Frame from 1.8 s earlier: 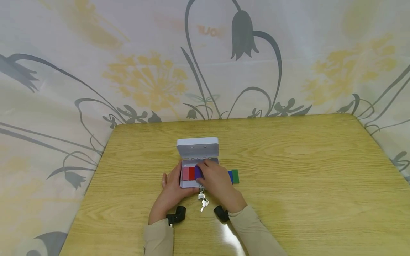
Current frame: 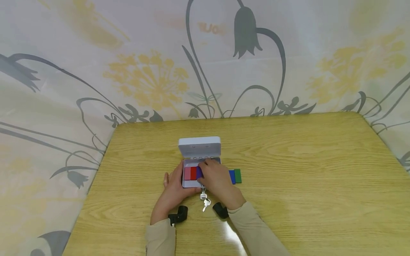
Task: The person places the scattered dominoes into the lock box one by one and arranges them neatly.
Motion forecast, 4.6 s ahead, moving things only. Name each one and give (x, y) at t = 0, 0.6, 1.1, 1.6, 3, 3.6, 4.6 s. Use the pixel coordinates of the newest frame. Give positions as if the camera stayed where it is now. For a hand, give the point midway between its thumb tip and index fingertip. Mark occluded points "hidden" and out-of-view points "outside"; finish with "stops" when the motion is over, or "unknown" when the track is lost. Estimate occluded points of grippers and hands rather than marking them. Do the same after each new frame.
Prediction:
right hand: (202, 173) (201, 174) (200, 168) (205, 177) (234, 166) (240, 166) (240, 171)

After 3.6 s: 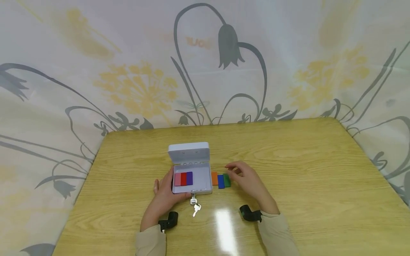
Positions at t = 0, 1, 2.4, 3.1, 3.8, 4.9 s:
green domino: (227, 180) (227, 180) (228, 180) (228, 178) (227, 175) (227, 169)
right hand: (228, 170) (229, 175) (226, 180) (226, 178) (226, 175) (226, 169)

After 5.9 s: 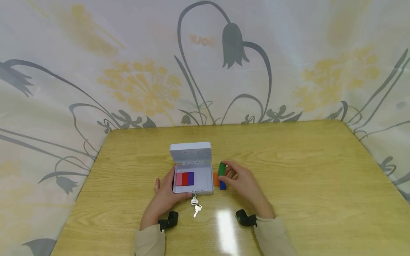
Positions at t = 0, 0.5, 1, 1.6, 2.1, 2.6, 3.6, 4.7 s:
green domino: (222, 169) (215, 172) (212, 173) (208, 175) (206, 176) (205, 176) (201, 175) (198, 175)
right hand: (221, 170) (215, 173) (212, 174) (208, 175) (206, 176) (205, 176) (201, 176) (198, 176)

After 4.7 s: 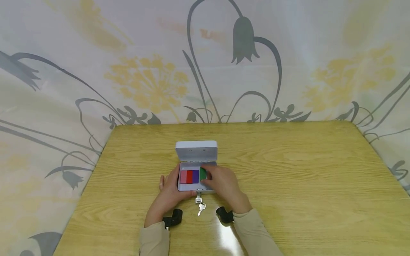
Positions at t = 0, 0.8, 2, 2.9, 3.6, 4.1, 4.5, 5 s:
right hand: (203, 175) (203, 177) (201, 177) (201, 177) (209, 173) (214, 172) (216, 175) (223, 172)

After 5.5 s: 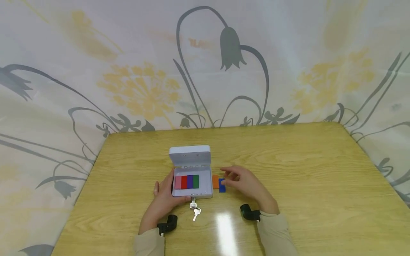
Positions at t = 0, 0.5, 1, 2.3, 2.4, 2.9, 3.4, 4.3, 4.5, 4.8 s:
blue domino: (222, 186) (222, 186) (222, 185) (222, 184) (222, 184) (222, 183) (222, 182) (223, 177) stops
right hand: (222, 175) (223, 177) (221, 180) (221, 183) (220, 183) (221, 183) (222, 182) (224, 177) (224, 176) (225, 174)

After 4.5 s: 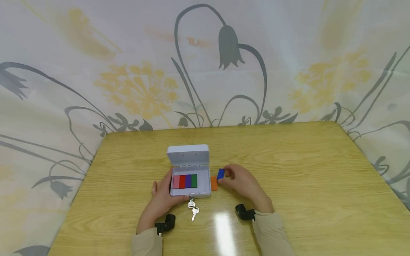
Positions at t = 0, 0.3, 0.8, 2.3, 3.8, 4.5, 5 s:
blue domino: (221, 174) (222, 173) (223, 175) (218, 171) (204, 176) (201, 177) (200, 178)
right hand: (222, 175) (224, 173) (224, 175) (220, 172) (206, 175) (203, 176) (202, 178)

